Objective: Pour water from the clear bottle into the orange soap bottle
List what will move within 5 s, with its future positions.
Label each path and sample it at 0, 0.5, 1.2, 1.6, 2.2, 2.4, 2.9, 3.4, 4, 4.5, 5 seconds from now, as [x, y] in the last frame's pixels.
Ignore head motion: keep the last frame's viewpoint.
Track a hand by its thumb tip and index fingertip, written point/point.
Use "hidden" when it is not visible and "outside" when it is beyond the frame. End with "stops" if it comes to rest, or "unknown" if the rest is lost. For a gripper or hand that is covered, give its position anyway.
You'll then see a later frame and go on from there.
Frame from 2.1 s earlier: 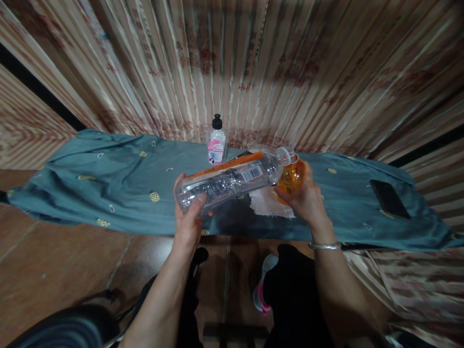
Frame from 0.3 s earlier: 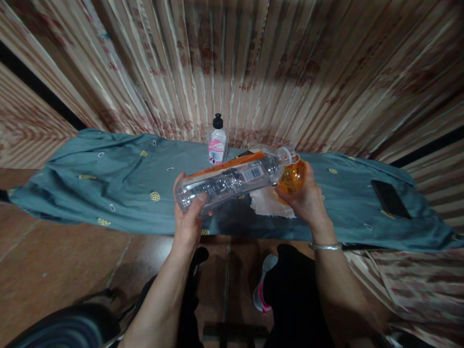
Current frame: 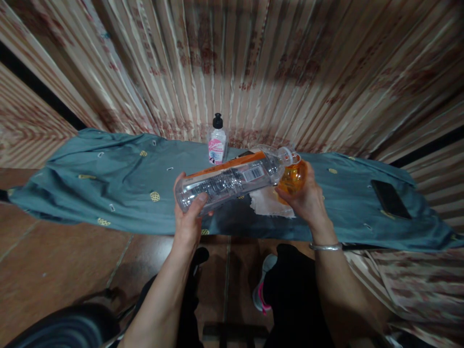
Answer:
left hand: [207, 191]/[187, 172] [209, 191]/[188, 172] [209, 191]/[188, 170] [209, 191]/[188, 172] [208, 191]/[188, 172] [209, 191]/[188, 172] [209, 191]/[188, 173] [209, 192]/[190, 174] [209, 189]/[190, 173] [212, 185]/[196, 174] [212, 185]/[198, 172]

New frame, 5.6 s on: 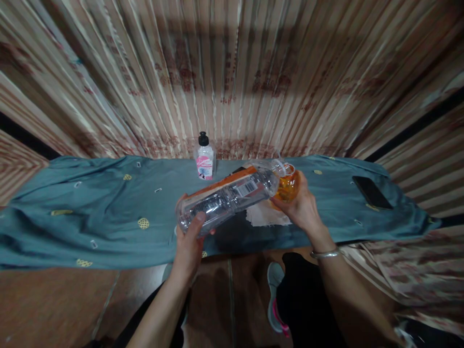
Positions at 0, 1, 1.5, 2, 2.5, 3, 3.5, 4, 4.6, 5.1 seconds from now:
left hand: [204, 209]/[189, 196] [205, 212]/[187, 192] [206, 216]/[187, 191] [202, 215]/[183, 188] [202, 217]/[181, 190] [203, 214]/[180, 187] [203, 215]/[179, 188] [199, 217]/[178, 188] stops

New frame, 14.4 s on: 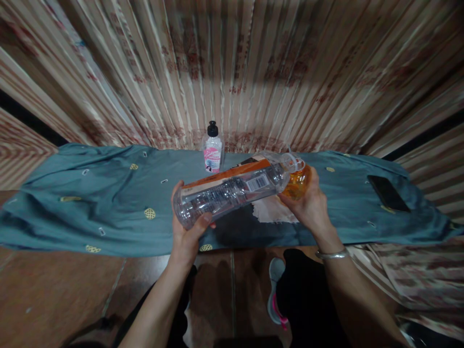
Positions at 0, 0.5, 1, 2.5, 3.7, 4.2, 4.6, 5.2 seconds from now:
left hand: [206, 213]/[182, 183] [205, 215]/[182, 184] [206, 215]/[181, 185] [212, 212]/[187, 183] [213, 214]/[187, 185] [213, 212]/[189, 183] [214, 212]/[189, 184] [217, 208]/[189, 183]

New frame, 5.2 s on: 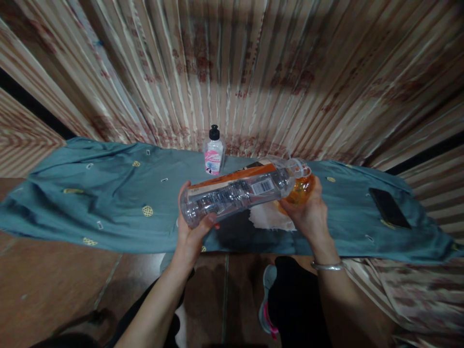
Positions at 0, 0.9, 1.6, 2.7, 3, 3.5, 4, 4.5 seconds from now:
left hand: [213, 211]/[188, 184] [208, 213]/[186, 183] [203, 217]/[182, 184] stops

